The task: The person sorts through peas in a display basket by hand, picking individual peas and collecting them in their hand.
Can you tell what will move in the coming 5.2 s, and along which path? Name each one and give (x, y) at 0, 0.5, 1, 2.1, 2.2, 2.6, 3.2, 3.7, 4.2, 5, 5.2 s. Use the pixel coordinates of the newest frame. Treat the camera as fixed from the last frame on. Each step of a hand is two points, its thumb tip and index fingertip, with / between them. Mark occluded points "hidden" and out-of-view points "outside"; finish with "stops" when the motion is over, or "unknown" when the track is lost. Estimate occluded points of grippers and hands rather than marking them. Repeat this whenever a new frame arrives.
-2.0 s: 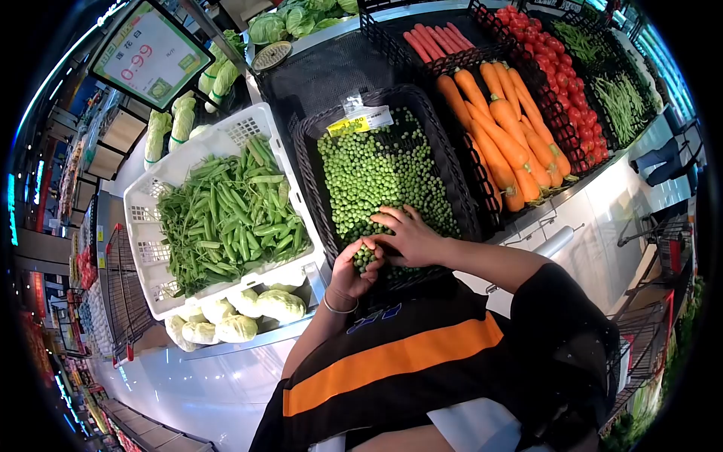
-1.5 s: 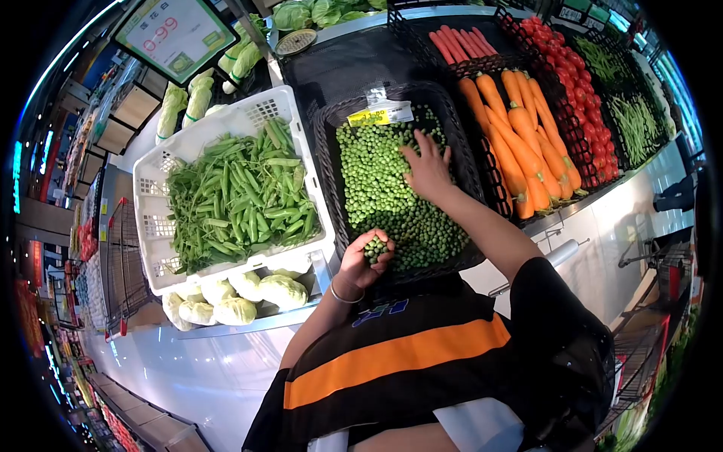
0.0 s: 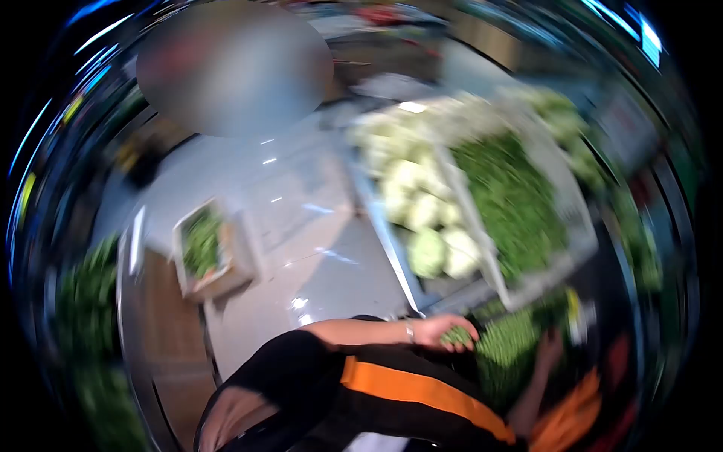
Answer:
handful of green peas: (456, 336) (493, 352) (494, 344) (500, 340) stops
left hand: (468, 327)/(473, 336) (505, 345)/(505, 355) (508, 338)/(506, 347) (511, 334)/(511, 344) stops
right hand: (546, 318)/(548, 315) (516, 361)/(518, 356) (551, 338)/(551, 338) (542, 318)/(542, 313) (535, 319)/(534, 317) (541, 314)/(541, 309) (543, 318)/(544, 318) (528, 344)/(529, 341) (534, 350)/(539, 342) (536, 346)/(536, 346) (540, 336)/(542, 337)

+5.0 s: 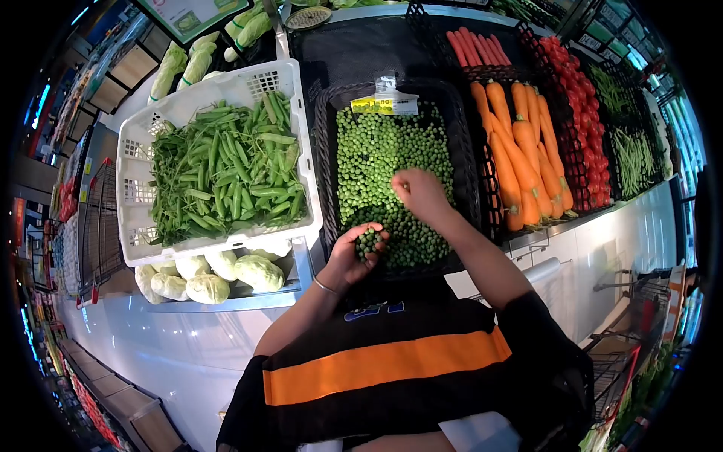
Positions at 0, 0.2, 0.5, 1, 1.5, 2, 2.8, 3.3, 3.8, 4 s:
handful of green peas: (367, 243) (366, 244) (366, 242) (360, 243) (356, 255) (357, 269) (347, 269) stops
left hand: (365, 225)/(377, 227) (364, 227)/(375, 227) (362, 223)/(376, 221) (354, 225)/(364, 224) (347, 236)/(358, 236) (351, 248)/(363, 252) (342, 247)/(354, 250) stops
right hand: (394, 189)/(396, 187) (389, 170)/(393, 166) (384, 213)/(385, 194) (364, 182)/(370, 154) (387, 184)/(380, 170) (408, 225)/(404, 212) (362, 186)/(354, 177) (411, 210)/(406, 197) (412, 181)/(409, 161) (422, 202)/(431, 172)

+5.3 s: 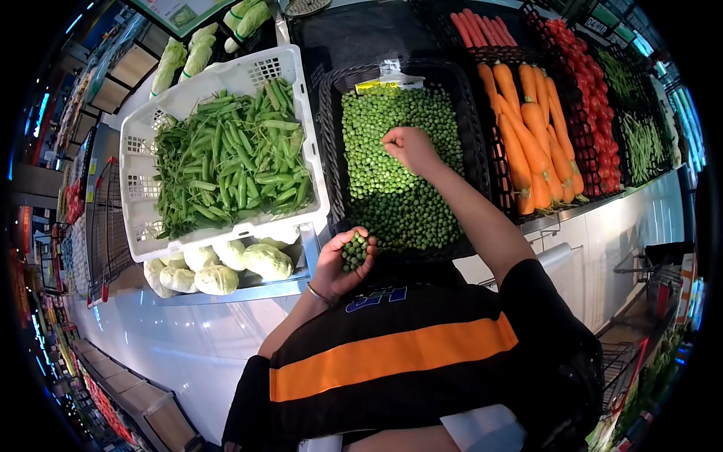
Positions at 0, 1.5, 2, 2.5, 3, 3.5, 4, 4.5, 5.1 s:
right hand: (387, 142)/(386, 140) (382, 158)/(384, 159) (371, 150)/(373, 155) (357, 151)/(361, 151) (413, 178)/(413, 178) (397, 176)/(396, 169) (393, 186)/(392, 184) (358, 280)/(352, 276) (418, 163)/(421, 156)

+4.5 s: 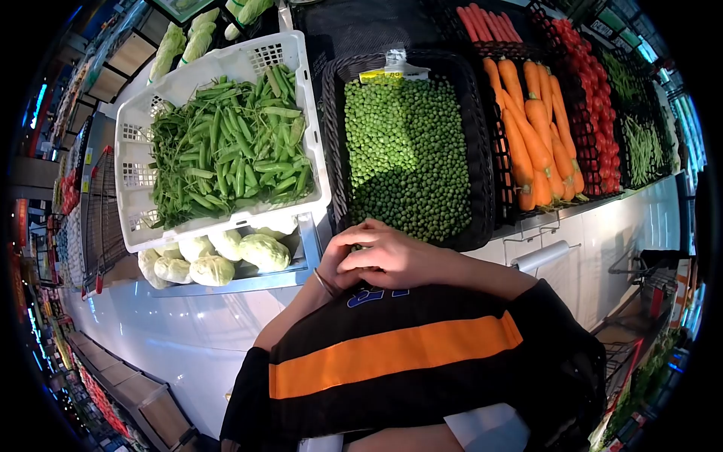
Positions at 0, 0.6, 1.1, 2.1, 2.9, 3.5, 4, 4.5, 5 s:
handful of green peas: (357, 249) (366, 248) (368, 247) (367, 249) (367, 248) (367, 249) (370, 253) (372, 257) (368, 263)
left hand: (356, 227)/(376, 226) (364, 225)/(377, 227) (364, 226)/(378, 227) (364, 227)/(379, 227) (366, 227)/(380, 227) (363, 226)/(378, 226) (369, 231)/(381, 232) (377, 235)/(388, 240) (374, 239)/(384, 248)
right hand: (361, 273)/(355, 269) (422, 155)/(424, 148) (430, 145)/(430, 146) (409, 155)/(412, 149) (380, 137)/(379, 142) (365, 159)/(367, 154) (377, 173)/(376, 186) (426, 232)/(456, 199) (420, 142)/(444, 113)

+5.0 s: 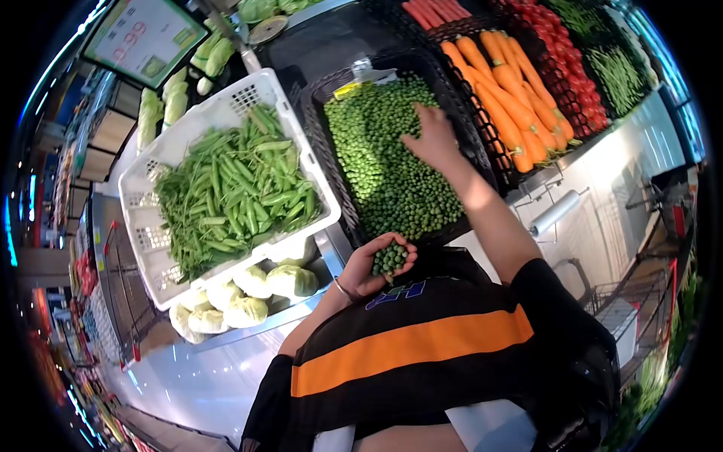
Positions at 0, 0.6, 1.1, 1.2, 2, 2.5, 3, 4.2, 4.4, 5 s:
right hand: (406, 137)/(419, 104) (417, 226)/(402, 218) (377, 160)/(378, 157) (373, 163)/(376, 158) (400, 180)/(409, 182) (405, 167)/(403, 164) (416, 147)/(413, 152) (450, 192)/(454, 186) (448, 186)/(451, 186) (389, 248)/(371, 236)

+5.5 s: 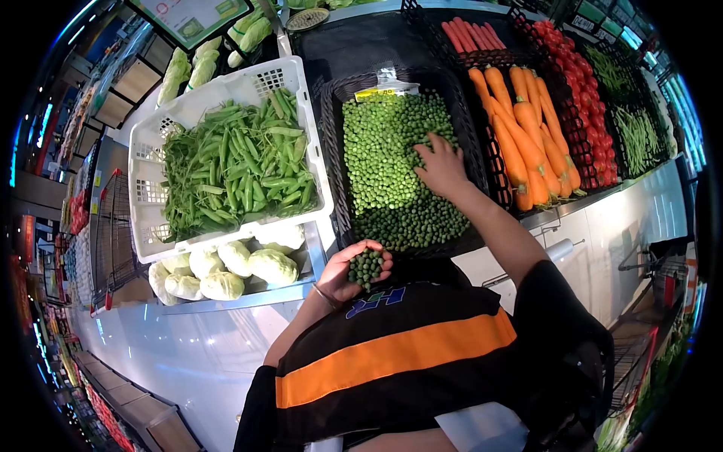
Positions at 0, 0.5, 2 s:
right hand: (420, 168)/(422, 148) (380, 240)/(380, 261) (358, 262)/(344, 259)

